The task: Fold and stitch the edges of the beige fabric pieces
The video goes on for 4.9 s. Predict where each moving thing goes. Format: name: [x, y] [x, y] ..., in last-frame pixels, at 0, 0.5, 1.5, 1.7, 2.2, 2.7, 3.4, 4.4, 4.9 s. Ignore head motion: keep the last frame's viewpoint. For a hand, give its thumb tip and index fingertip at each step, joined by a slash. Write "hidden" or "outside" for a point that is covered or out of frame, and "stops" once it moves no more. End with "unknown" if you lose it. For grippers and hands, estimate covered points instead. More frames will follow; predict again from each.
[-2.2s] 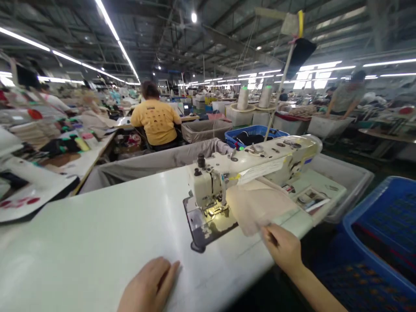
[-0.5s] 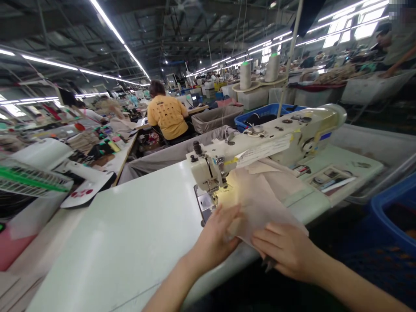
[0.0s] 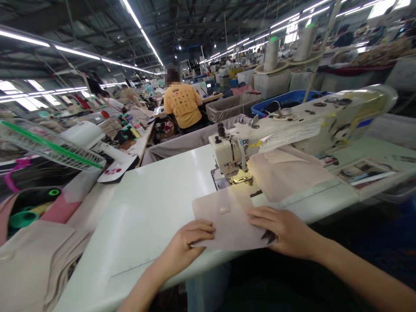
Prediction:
beige fabric piece: [229, 219] [223, 206] [224, 214] [225, 214] [225, 216] [225, 217] [224, 216] [220, 215] [225, 207]
small dark thread snips: [268, 237] [262, 199] [258, 208] [259, 208] [260, 211] [261, 211] [260, 211] [255, 206] [249, 210]
left hand: [208, 242]/[218, 241] [199, 212]/[203, 217] [199, 222]/[205, 217] [200, 223]/[205, 220] [197, 226]/[202, 222] [196, 224]/[202, 221] [196, 223]/[202, 221] [197, 220]/[200, 221] [203, 208]/[210, 204]
right hand: [266, 237]/[248, 225] [246, 200]/[253, 199] [244, 208]/[245, 208] [244, 207]/[246, 208] [245, 212]/[248, 211] [246, 213]/[249, 212] [245, 210]/[247, 211] [245, 205]/[244, 211] [245, 209]/[245, 207]

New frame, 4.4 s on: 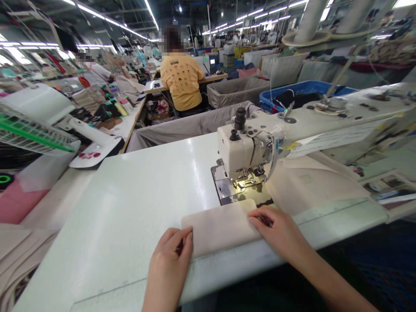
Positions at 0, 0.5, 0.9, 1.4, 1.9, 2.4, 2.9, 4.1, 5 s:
beige fabric piece: [221, 228] [227, 216] [224, 196] [226, 194] [228, 194] [226, 191] [220, 175] [207, 212] [204, 198]
small dark thread snips: [265, 220] [256, 224] [245, 223] [245, 222] [245, 220] [244, 216] [242, 208] [254, 220] [242, 204]
left hand: [192, 234]/[195, 232] [199, 215]/[207, 209] [228, 187]/[229, 178] [228, 184]/[231, 177] [228, 183]/[230, 175] [227, 183]/[227, 183] [236, 204]/[238, 204] [245, 225]/[242, 211] [240, 208]/[236, 206]
right hand: [252, 217]/[250, 223] [251, 221]/[251, 219] [241, 221]/[239, 214] [241, 218]/[241, 213] [241, 216]/[241, 211] [240, 214]/[241, 209] [242, 207]/[236, 199] [252, 218]/[242, 207] [244, 204]/[239, 198]

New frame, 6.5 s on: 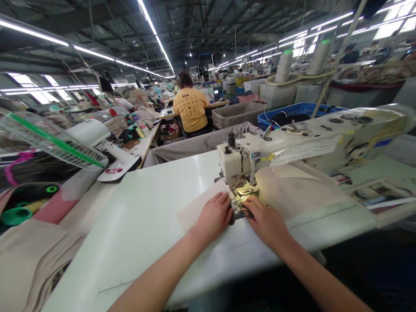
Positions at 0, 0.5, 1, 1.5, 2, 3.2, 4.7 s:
beige fabric piece: [203, 206] [207, 228] [220, 215] [209, 217] [210, 214] [211, 209] [208, 190]
small dark thread snips: [247, 212] [258, 211] [260, 230] [254, 235] [251, 226] [253, 229] [247, 214]
left hand: [233, 209]/[235, 202] [214, 205]/[219, 205] [203, 207]/[197, 208] [241, 219]/[241, 206] [240, 212]/[240, 198] [242, 226]/[245, 220] [232, 201]/[237, 196]
right hand: [248, 211]/[242, 205] [257, 210]/[248, 204] [261, 229]/[247, 223] [261, 231]/[242, 226] [260, 225]/[243, 220] [259, 228]/[241, 216] [251, 212]/[237, 205]

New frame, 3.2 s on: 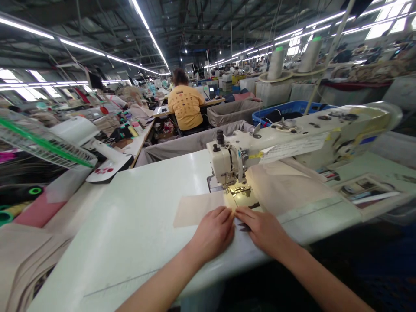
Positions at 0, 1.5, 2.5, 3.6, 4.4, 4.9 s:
beige fabric piece: [203, 209] [200, 190] [199, 190] [232, 242] [233, 235] [228, 216]
small dark thread snips: [244, 227] [239, 213] [236, 212] [238, 217] [245, 233] [243, 210]
left hand: [233, 225]/[237, 219] [224, 200]/[228, 195] [221, 200]/[227, 191] [227, 207]/[232, 200] [236, 236]/[242, 228] [228, 214]/[232, 211]
right hand: [250, 226]/[233, 215] [242, 211]/[229, 204] [241, 212]/[228, 204] [239, 217]/[231, 212] [246, 232]/[234, 220] [237, 209]/[232, 208]

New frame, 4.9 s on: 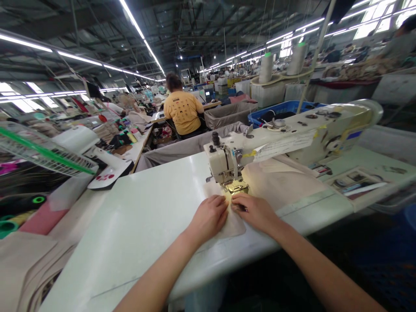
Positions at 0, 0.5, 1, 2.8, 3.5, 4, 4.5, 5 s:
beige fabric piece: [283, 184] [283, 184] [283, 184] [280, 182] [281, 180] [281, 179] [280, 195] [223, 233]
small dark thread snips: [241, 207] [246, 209] [246, 208] [288, 205] [281, 207] [282, 200] [286, 223] [263, 254]
left hand: [227, 212]/[231, 208] [228, 216]/[232, 206] [229, 217]/[231, 204] [245, 267]/[259, 252] [255, 214]/[263, 213] [255, 211]/[265, 207] [262, 215]/[269, 214] [189, 252]/[202, 242]
right hand: [236, 207]/[231, 206] [245, 207]/[241, 206] [246, 207]/[240, 205] [278, 205]/[277, 207] [276, 208]/[275, 212] [276, 202]/[275, 205] [274, 220]/[273, 223] [256, 286]/[239, 243]

